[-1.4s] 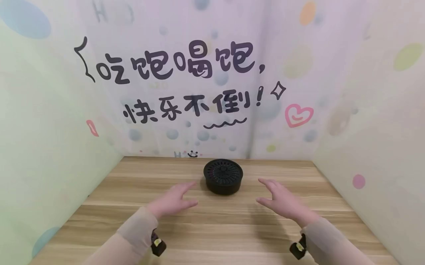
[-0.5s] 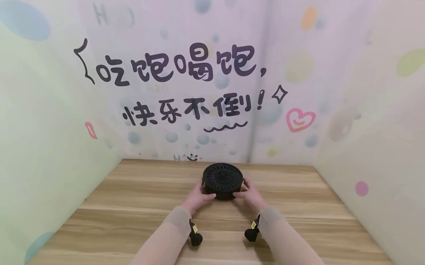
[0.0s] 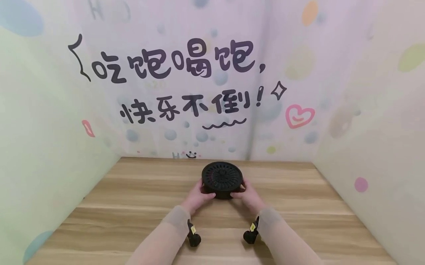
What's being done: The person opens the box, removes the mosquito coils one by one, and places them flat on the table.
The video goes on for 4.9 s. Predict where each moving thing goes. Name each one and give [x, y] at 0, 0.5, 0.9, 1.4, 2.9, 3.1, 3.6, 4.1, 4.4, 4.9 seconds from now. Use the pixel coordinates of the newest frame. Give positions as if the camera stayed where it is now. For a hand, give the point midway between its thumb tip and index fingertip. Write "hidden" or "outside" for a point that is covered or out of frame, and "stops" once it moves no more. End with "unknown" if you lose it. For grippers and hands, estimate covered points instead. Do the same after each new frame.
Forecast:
round black coil box: [222, 188] [222, 192] [223, 197] [223, 203] [223, 208] stops
black slotted lid: [222, 176] [222, 180] [223, 185] [223, 191] [222, 199] [222, 199] [223, 199] [223, 199] [222, 195] [200, 182]
left hand: [210, 185] [211, 189] [210, 193] [208, 201] [203, 190] [210, 187] [223, 192] [223, 192] [221, 188] [196, 176]
right hand: [232, 184] [235, 189] [235, 194] [236, 200] [235, 209] stops

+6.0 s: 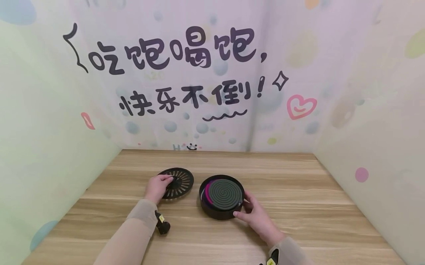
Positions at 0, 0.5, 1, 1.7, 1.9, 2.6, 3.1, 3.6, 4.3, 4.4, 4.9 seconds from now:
left hand: [172, 177] [171, 179] [169, 176] [192, 179] [201, 186] [204, 195] stops
right hand: [237, 201] [237, 201] [237, 200] [237, 200] [237, 200] [237, 201] [237, 200] [238, 195] [231, 186] stops

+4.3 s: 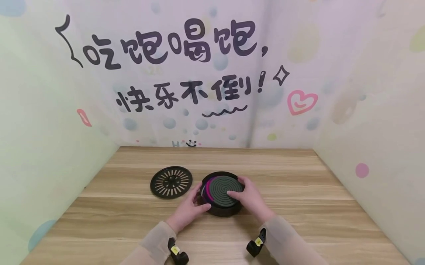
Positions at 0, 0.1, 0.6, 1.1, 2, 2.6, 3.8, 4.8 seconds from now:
dark green mosquito coil: [226, 191] [226, 191] [226, 190] [225, 190] [225, 189] [226, 191] [228, 189] [251, 164]

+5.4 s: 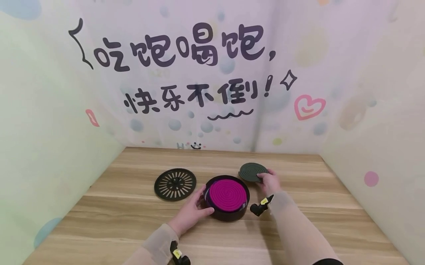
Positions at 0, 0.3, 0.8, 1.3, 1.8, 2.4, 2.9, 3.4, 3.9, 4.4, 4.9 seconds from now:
right hand: [262, 172] [261, 174] [261, 174] [257, 173] [262, 175] [264, 175] [266, 177] [263, 176] [252, 174] [242, 179] [237, 183]

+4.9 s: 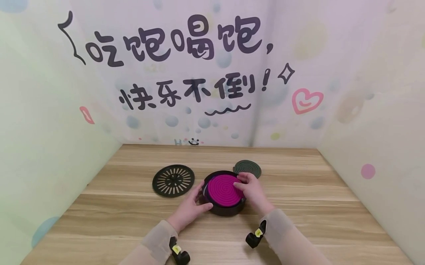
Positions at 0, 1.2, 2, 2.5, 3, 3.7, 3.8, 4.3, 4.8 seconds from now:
magenta mosquito coil: [225, 190] [223, 190] [223, 191] [223, 190] [223, 190] [226, 185] [226, 184] [231, 178] [246, 171]
right hand: [235, 179] [233, 177] [232, 178] [229, 178] [230, 178] [233, 175] [234, 175] [239, 171] [255, 165]

